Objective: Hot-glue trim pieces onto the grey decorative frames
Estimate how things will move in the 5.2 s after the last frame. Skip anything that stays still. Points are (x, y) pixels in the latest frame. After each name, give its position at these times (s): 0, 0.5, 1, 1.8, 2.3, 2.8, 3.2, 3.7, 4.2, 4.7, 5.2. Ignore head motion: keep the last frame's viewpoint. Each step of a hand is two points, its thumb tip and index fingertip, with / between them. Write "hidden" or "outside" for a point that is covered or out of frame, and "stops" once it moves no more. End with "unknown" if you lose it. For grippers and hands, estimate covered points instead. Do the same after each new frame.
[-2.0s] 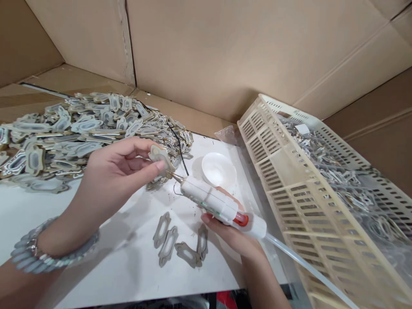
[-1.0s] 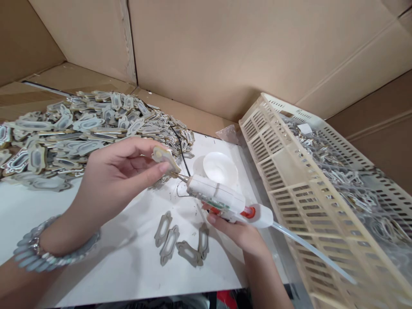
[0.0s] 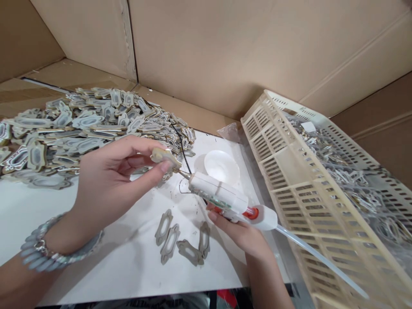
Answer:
white hot glue gun: (228, 198) (228, 198) (228, 199) (233, 179) (242, 173) (244, 175) (213, 204) (207, 208) (207, 208) (212, 204) (240, 182)
grey decorative frame: (164, 227) (164, 227) (164, 227) (164, 227) (164, 237) (164, 199) (151, 172) (148, 175) (147, 175) (147, 173) (197, 203)
left hand: (171, 163)/(168, 153) (170, 162)/(166, 150) (166, 159)/(160, 147) (152, 130)/(153, 127) (147, 221)/(187, 225) (163, 198)/(170, 197) (149, 179)/(151, 179) (150, 182)/(150, 183) (150, 182)/(155, 187) (150, 181)/(152, 185) (192, 204)/(189, 188)
right hand: (205, 212)/(210, 209) (206, 209)/(214, 209) (208, 203)/(216, 213) (223, 186)/(225, 192) (227, 182)/(227, 185) (225, 187)/(225, 180) (202, 208)/(204, 211) (203, 210)/(196, 208) (206, 209)/(198, 209) (207, 204)/(205, 210) (216, 193)/(212, 192)

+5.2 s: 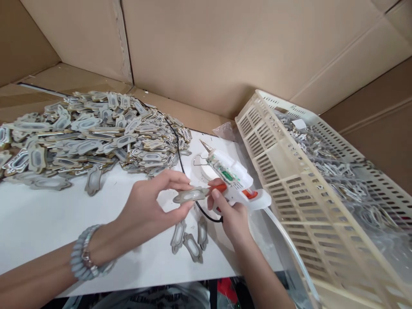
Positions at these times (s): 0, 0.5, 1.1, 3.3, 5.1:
white hot glue gun: (233, 177) (239, 174) (241, 180) (210, 203) (220, 184)
grey decorative frame: (192, 195) (203, 196) (205, 216) (160, 167) hidden
left hand: (188, 199)/(185, 184) (203, 203)/(190, 183) (202, 208)/(216, 202) (162, 176)/(157, 158) unknown
right hand: (210, 187)/(207, 188) (208, 197)/(208, 187) (217, 212)/(210, 202) (207, 201)/(201, 204) (210, 189)/(215, 198)

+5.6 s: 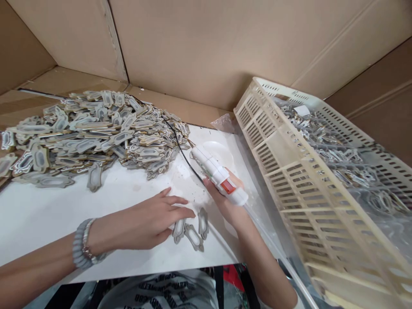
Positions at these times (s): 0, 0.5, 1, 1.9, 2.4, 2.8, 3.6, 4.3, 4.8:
white hot glue gun: (216, 173) (211, 181) (194, 195) (193, 195) (193, 196) (195, 194) (223, 178) (232, 175) hidden
grey decorative frame: (180, 228) (153, 168) (145, 166) (145, 165) (145, 166) (145, 165) (187, 196) (186, 208) (138, 160)
left hand: (167, 223)/(193, 219) (148, 174)/(150, 171) (138, 169)/(144, 169) (138, 172)/(143, 172) (140, 173)/(144, 174) (135, 173)/(139, 171) (183, 201)/(174, 186) (186, 202)/(200, 188) (151, 166)/(141, 150)
right hand: (207, 180)/(210, 185) (202, 187)/(203, 191) (196, 196)/(190, 197) (194, 196)/(189, 198) (194, 197)/(190, 199) (197, 195)/(192, 197) (191, 201)/(189, 187) (206, 199)/(201, 195) unknown

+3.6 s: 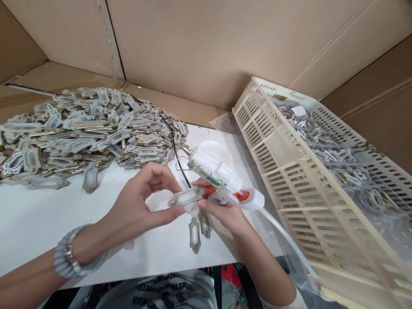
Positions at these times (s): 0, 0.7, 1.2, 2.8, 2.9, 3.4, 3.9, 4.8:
white hot glue gun: (223, 179) (233, 175) hidden (208, 199) (208, 199) (210, 199) (210, 195) (221, 175)
grey decorative frame: (187, 197) (187, 209) (137, 161) (143, 170) (143, 170) (142, 170) (142, 168) hidden
left hand: (183, 203)/(173, 187) (186, 204)/(200, 189) (150, 167)/(140, 150) (150, 174)/(148, 178) (150, 174)/(148, 178) (148, 175)/(145, 178) (147, 171)/(141, 180) (145, 130)/(135, 117)
right hand: (191, 202)/(188, 187) (207, 200)/(200, 196) unknown

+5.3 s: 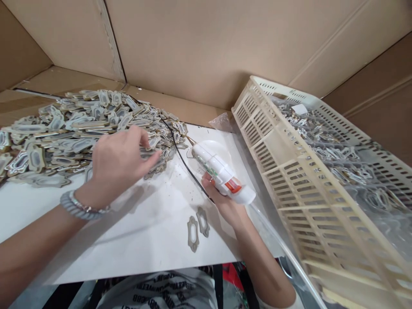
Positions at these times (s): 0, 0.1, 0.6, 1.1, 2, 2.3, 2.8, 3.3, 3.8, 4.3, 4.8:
white hot glue gun: (220, 171) (221, 174) (221, 173) (221, 174) (223, 170) (223, 170) (218, 176) (199, 195) (196, 192) stops
grey decorative frame: (192, 233) (192, 233) (192, 233) (192, 233) (194, 237) (185, 236) (159, 169) (149, 160) stops
left hand: (161, 152)/(146, 149) (157, 149)/(138, 142) (152, 143)/(137, 134) (141, 145)/(126, 139) (191, 236)/(201, 238) (185, 243)/(190, 231) (161, 175)/(164, 170) (150, 167)/(147, 167) stops
right hand: (202, 179)/(214, 190) (202, 179)/(213, 191) (203, 179)/(214, 191) (202, 179)/(213, 192) (204, 177)/(213, 187) (204, 177)/(214, 187) (199, 183)/(210, 193) (197, 197)/(193, 199) stops

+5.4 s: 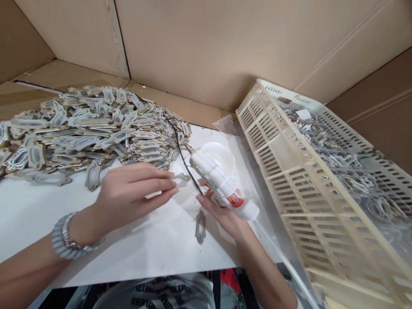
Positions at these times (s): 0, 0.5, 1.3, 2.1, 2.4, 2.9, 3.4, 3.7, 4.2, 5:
white hot glue gun: (220, 183) (221, 185) (249, 172) (211, 200) (210, 199) (212, 199) (212, 199) (212, 198) (213, 196) (225, 179)
grey decorative frame: (176, 181) (184, 200) (177, 196) (147, 164) (145, 164) (144, 164) (144, 166) (143, 165) (140, 163) hidden
left hand: (172, 188)/(171, 189) (184, 205)/(179, 204) (178, 199)/(189, 182) (162, 173)/(148, 157) (161, 172)/(148, 157) (159, 172)/(148, 159) (157, 173)/(147, 162) (157, 172)/(147, 161) (156, 172)/(141, 159) (146, 128)/(141, 107)
right hand: (195, 194)/(204, 195) (190, 202)/(190, 193) (220, 194)/(212, 185) (192, 205)/(194, 204) (192, 203)/(196, 205) (195, 203)/(198, 206) (195, 204)/(200, 210) (195, 203)/(199, 207) (197, 203)/(201, 204) (206, 185)/(218, 196)

